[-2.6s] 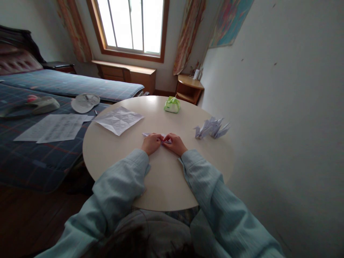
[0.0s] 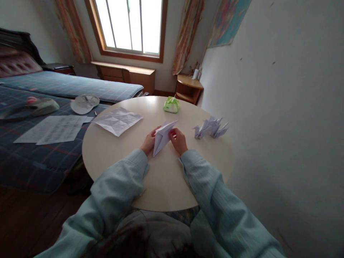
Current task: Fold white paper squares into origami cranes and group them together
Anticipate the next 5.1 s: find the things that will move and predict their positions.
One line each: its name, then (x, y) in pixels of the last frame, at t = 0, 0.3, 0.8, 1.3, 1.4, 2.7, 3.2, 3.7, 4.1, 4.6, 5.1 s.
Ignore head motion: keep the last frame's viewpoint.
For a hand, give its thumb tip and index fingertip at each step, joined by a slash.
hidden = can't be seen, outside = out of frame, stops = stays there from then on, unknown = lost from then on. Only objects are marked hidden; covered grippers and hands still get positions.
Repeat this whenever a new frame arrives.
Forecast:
left hand: (164, 135)/(162, 127) (164, 135)/(164, 129) (157, 127)/(165, 132) (159, 128)/(165, 132) (159, 128)/(166, 132) (163, 133)/(164, 130) unknown
right hand: (170, 133)/(169, 135) (170, 133)/(169, 135) (170, 134)/(169, 135) (164, 136)/(168, 135) (164, 136)/(168, 134) (161, 140)/(165, 135) (163, 138)/(167, 130) (167, 136)/(168, 130) stops

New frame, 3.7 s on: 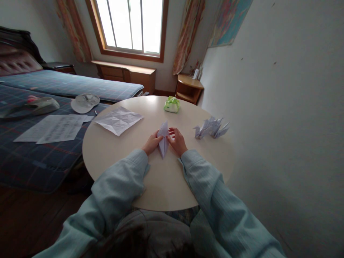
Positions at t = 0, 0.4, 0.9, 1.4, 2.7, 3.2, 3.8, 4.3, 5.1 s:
right hand: (167, 136)/(168, 130) (168, 135)/(169, 130) (168, 136)/(170, 129) (167, 136)/(171, 128) (167, 135)/(169, 141) (166, 136)/(167, 141) (165, 136)/(168, 137) (166, 135)/(171, 133) (166, 137)/(164, 137)

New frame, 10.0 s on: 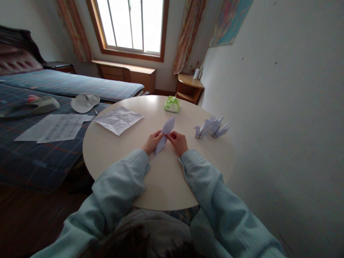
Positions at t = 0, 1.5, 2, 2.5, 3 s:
left hand: (166, 134)/(167, 131) (163, 132)/(160, 133) (166, 134)/(162, 138) (167, 138)/(163, 139) (168, 140)/(165, 139)

